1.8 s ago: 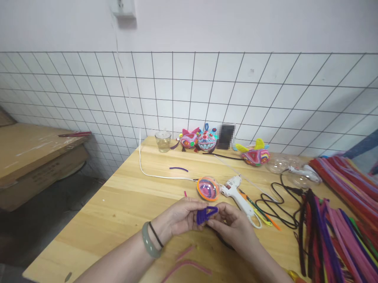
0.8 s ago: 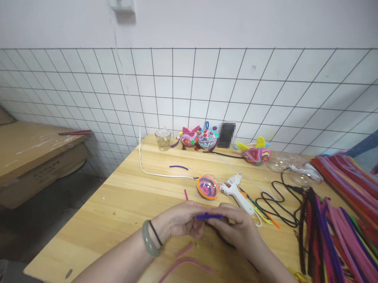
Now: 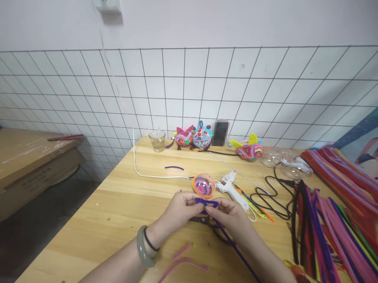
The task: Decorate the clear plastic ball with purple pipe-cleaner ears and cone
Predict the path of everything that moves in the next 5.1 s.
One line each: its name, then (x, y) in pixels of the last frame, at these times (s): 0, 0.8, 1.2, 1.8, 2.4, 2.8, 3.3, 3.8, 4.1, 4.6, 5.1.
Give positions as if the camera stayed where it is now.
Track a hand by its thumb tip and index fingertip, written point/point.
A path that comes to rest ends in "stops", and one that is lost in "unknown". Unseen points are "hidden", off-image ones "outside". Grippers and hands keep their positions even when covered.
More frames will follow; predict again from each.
purple pipe-cleaner piece: (207, 204) (207, 205) (207, 205) (201, 204) (201, 204) (202, 206) (200, 203) (201, 204) (203, 202) (201, 200) (200, 200)
left hand: (211, 206)/(215, 204) (212, 208)/(214, 205) (213, 208)/(215, 205) (204, 197)/(205, 202) (203, 196)/(204, 202) (204, 198)/(207, 200) (203, 196)/(204, 199) (206, 197)/(207, 199) (202, 193)/(206, 201) (206, 199)/(209, 204) (205, 199)/(206, 200)
right hand: (205, 208)/(205, 209) (205, 206)/(204, 205) (204, 205)/(204, 205) (204, 208)/(203, 202) (202, 209)/(201, 204) (201, 211)/(201, 205) (204, 206)/(204, 210) (202, 207)/(207, 218) (204, 205)/(208, 216) (202, 207)/(203, 215) (203, 208)/(202, 212)

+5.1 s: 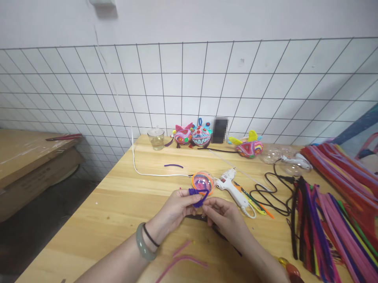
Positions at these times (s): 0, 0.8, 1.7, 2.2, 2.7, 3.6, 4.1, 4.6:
purple pipe-cleaner piece: (199, 197) (200, 203) (205, 218) (204, 227) (209, 205) (201, 207) stops
left hand: (204, 196)/(205, 198) (204, 200)/(209, 199) (207, 221)/(210, 221) (204, 230)/(213, 220) (206, 201)/(209, 197) (205, 198)/(203, 203) stops
right hand: (202, 206)/(201, 210) (203, 209)/(199, 214) (204, 226)/(204, 215) (208, 225)/(199, 218) (208, 201)/(211, 216) (203, 202)/(213, 222) (204, 204)/(208, 216) (203, 205)/(203, 211)

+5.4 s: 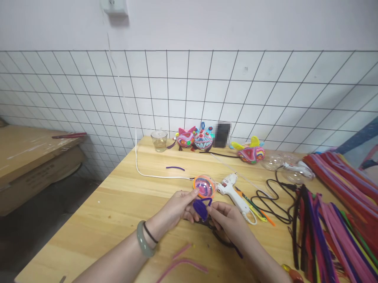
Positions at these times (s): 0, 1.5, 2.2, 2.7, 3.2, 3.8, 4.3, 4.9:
purple pipe-cleaner piece: (201, 208) (200, 211) (199, 213) (199, 216) (200, 216) (199, 218) (208, 205) (203, 203)
left hand: (200, 189)/(204, 209) (203, 201)/(200, 208) (202, 203)/(199, 211) (203, 206)/(198, 214) (204, 208)/(199, 215) (206, 211)/(207, 217) (207, 206)/(212, 198) (201, 203)/(209, 201)
right hand: (206, 206)/(209, 217) (204, 211)/(203, 216) (204, 215)/(203, 218) (204, 215)/(201, 219) (204, 214)/(202, 220) (203, 222)/(204, 211) (210, 206)/(210, 208) (208, 209)/(206, 199)

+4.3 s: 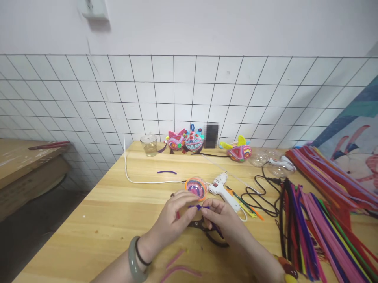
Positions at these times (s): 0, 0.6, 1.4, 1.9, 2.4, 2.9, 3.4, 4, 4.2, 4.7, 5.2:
purple pipe-cleaner piece: (199, 208) (194, 206) (195, 207) (194, 207) (194, 209) (194, 212) (192, 211) (191, 215) (192, 216) (191, 215) (191, 212)
left hand: (197, 209)/(202, 200) (192, 207)/(200, 203) (201, 212)/(205, 207) (202, 211)/(204, 210) (202, 213)/(205, 212) (200, 206)/(201, 208) (198, 205)/(199, 205) (198, 206)/(196, 209) (199, 209)/(196, 210) (199, 208)/(195, 209) (197, 206)/(193, 207)
right hand: (201, 209)/(202, 211) (199, 212)/(197, 202) (196, 210)/(196, 210) (196, 209)/(193, 206) (196, 207)/(195, 210) (198, 207)/(195, 204) (194, 216)/(195, 201) (197, 206)/(196, 209) (197, 205)/(199, 213) (198, 204)/(200, 213) (194, 215)/(196, 218)

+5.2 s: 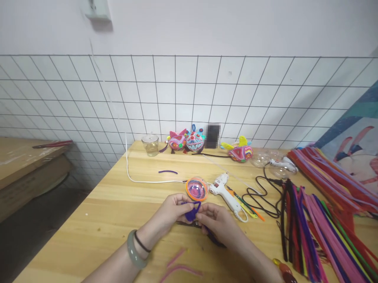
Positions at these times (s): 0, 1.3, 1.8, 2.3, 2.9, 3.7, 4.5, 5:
purple pipe-cleaner piece: (192, 211) (193, 213) (194, 219) (194, 225) (193, 228) (195, 232) (194, 230) (197, 219)
left hand: (198, 205)/(194, 206) (196, 205)/(198, 208) (197, 211)/(201, 213) (198, 218)/(201, 220) (197, 221)/(201, 221) (198, 226)/(201, 225) (198, 230)/(203, 230) (205, 229)/(204, 226)
right hand: (194, 215)/(196, 218) (199, 214)/(199, 215) (200, 221)/(200, 222) (200, 233)/(199, 228) (200, 233)/(198, 235) (200, 233)/(200, 222) (200, 228)/(194, 228) (204, 211)/(200, 206)

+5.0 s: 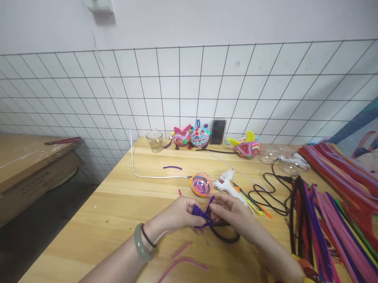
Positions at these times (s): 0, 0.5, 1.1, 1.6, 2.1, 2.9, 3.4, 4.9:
left hand: (210, 224)/(209, 221) (210, 220)/(210, 222) (211, 223)/(209, 223) (210, 219)/(207, 220) (208, 218)/(209, 221) (208, 220)/(209, 218) (210, 220)/(206, 219) (210, 215)/(209, 221)
right hand: (210, 206)/(205, 201) (207, 209)/(210, 216) (204, 210)/(208, 218) (202, 215)/(203, 215) (202, 211)/(208, 216) (204, 212)/(207, 215) (203, 213)/(208, 217) (204, 210)/(208, 215)

